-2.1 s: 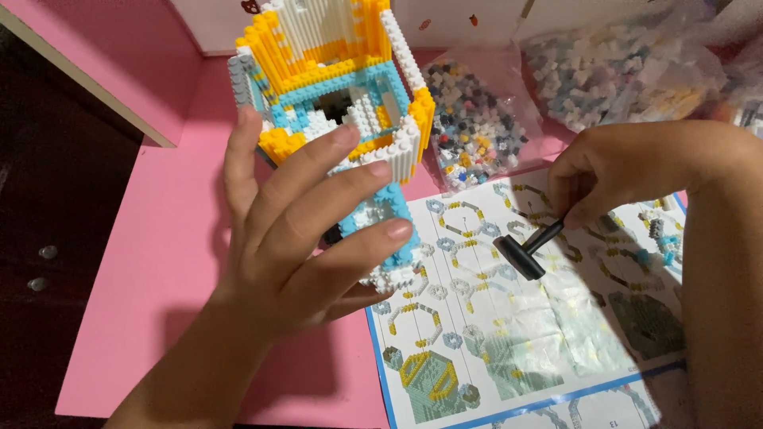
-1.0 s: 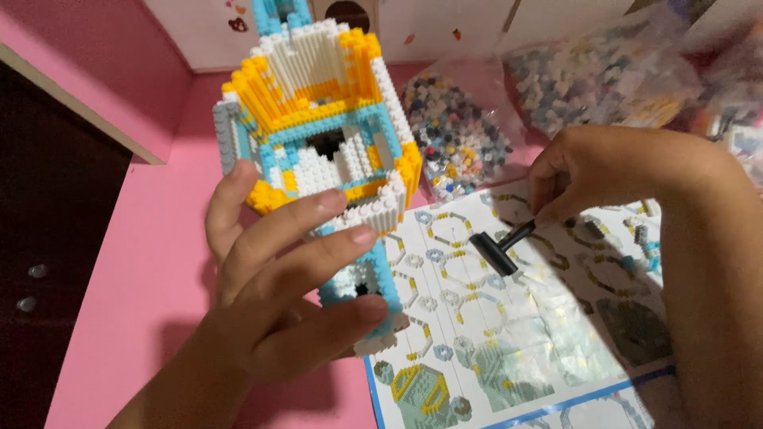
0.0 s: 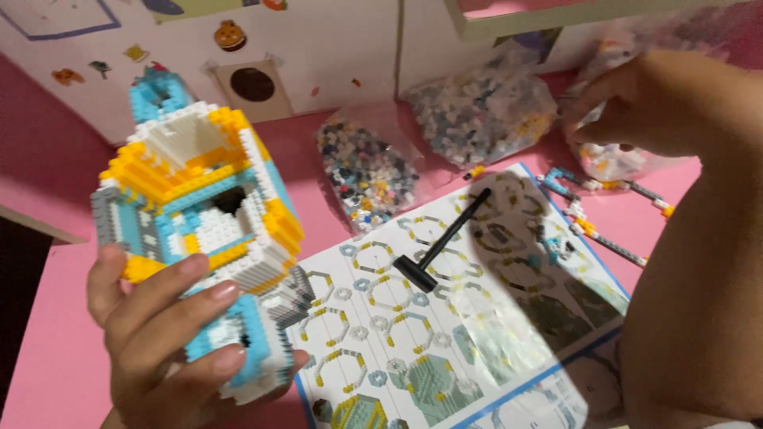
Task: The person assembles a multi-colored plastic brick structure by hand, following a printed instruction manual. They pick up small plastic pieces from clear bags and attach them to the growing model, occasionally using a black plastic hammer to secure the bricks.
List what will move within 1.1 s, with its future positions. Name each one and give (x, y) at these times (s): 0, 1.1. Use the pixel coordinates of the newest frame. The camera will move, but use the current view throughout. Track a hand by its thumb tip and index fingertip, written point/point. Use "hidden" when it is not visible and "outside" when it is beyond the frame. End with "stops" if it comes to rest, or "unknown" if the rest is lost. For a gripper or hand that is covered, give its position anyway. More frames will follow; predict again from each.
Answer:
right hand: (594, 133)/(568, 133) (568, 190)/(557, 194)

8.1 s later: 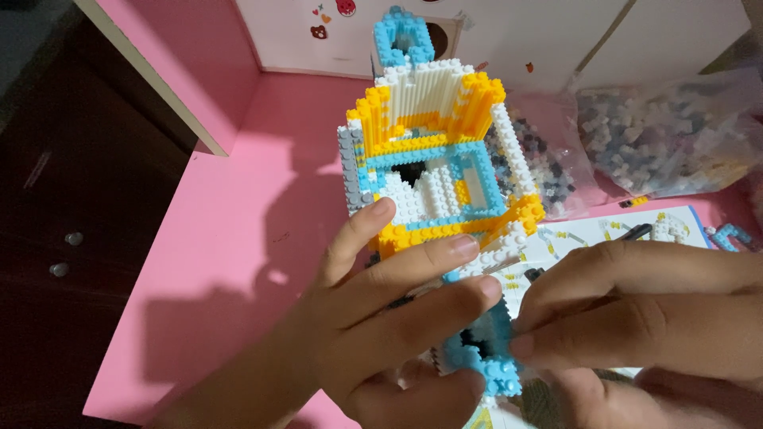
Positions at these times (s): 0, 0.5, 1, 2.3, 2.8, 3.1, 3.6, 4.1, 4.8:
multi-colored brick model: (439, 200) (437, 195) (437, 208) (441, 236) (437, 231) (437, 232) (445, 234) stops
black plastic hammer: (614, 244) (614, 244) hidden (594, 231) (648, 192) (658, 220) (599, 221) outside (621, 254)
left hand: (467, 363)/(458, 388) (458, 348)/(455, 369) (482, 364)/(485, 371) outside/(480, 284) outside/(484, 281) outside/(484, 285) outside/(494, 283) outside/(495, 287) outside/(495, 292)

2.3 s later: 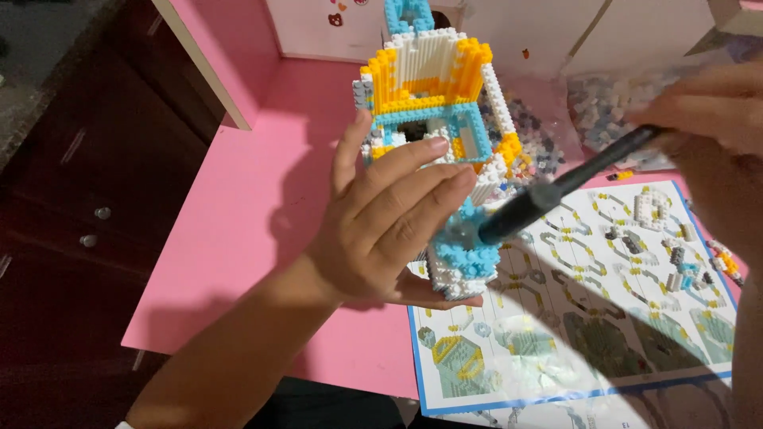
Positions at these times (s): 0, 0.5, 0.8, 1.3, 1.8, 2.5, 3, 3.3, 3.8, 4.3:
black plastic hammer: (575, 179) (637, 167) (647, 194) (585, 184) (750, 132) (597, 197) (753, 102) (633, 181) (618, 199) (617, 204)
left hand: (467, 307)/(465, 181) (451, 305)/(468, 181) (455, 305)/(468, 184) (462, 306)/(477, 182) (463, 305)/(476, 184) (464, 308)/(476, 186) (476, 311)/(475, 189) (485, 303)/(469, 210) (471, 264)/(473, 264) (480, 271)/(458, 270)
right hand: (684, 108)/(650, 113) (727, 137)/(670, 110) (697, 111)/(683, 112) (671, 141)/(666, 139) (683, 157)/(652, 144) (650, 155)/(648, 152) (674, 170)/(664, 146) (668, 190)/(668, 176) (671, 196)/(670, 191) (673, 199)/(667, 190)

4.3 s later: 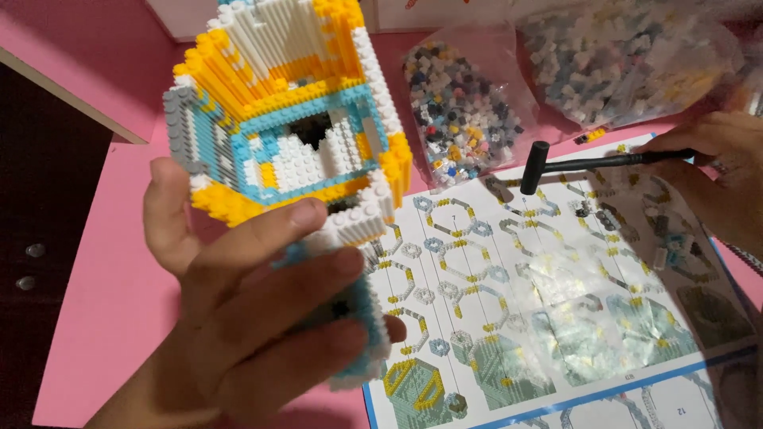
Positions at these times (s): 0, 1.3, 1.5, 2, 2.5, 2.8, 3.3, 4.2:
multi-colored brick model: (298, 167) (326, 162) (312, 169) (289, 166) stops
black plastic hammer: (594, 163) (543, 192) (518, 199) stops
small clear bag of dark mixed bricks: (463, 110) (463, 110) (463, 110) (449, 94) (446, 95) (442, 96) (442, 91) (442, 90)
left hand: (391, 321)/(348, 338) (400, 418)/(349, 365) outside/(349, 369) outside/(347, 362) outside/(345, 359) outside/(344, 364) outside/(348, 359) outside/(345, 357)
right hand: (653, 156)/(647, 144) (596, 184)/(593, 169) (585, 158)/(560, 135) (490, 159)/(460, 153) (503, 154)/(459, 150) (485, 151)/(462, 146) (453, 158)/(425, 165) (478, 166)/(423, 156)

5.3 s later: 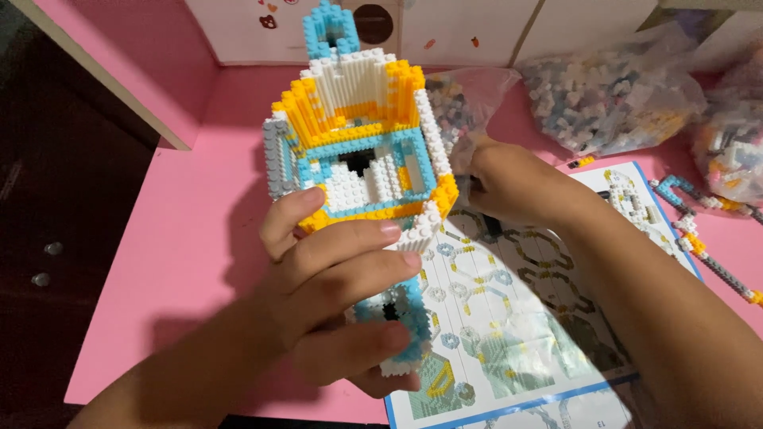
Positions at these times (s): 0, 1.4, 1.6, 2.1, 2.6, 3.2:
left hand: (410, 384)/(398, 333) (399, 385)/(408, 327) (398, 385)/(408, 326) (402, 385)/(412, 324) (409, 381)/(405, 324) (407, 369)/(413, 327)
right hand: (475, 194)/(449, 187) (462, 193)/(442, 199) (468, 193)/(440, 182) (458, 197)/(441, 200) (496, 184)/(451, 165) (467, 152)/(465, 151)

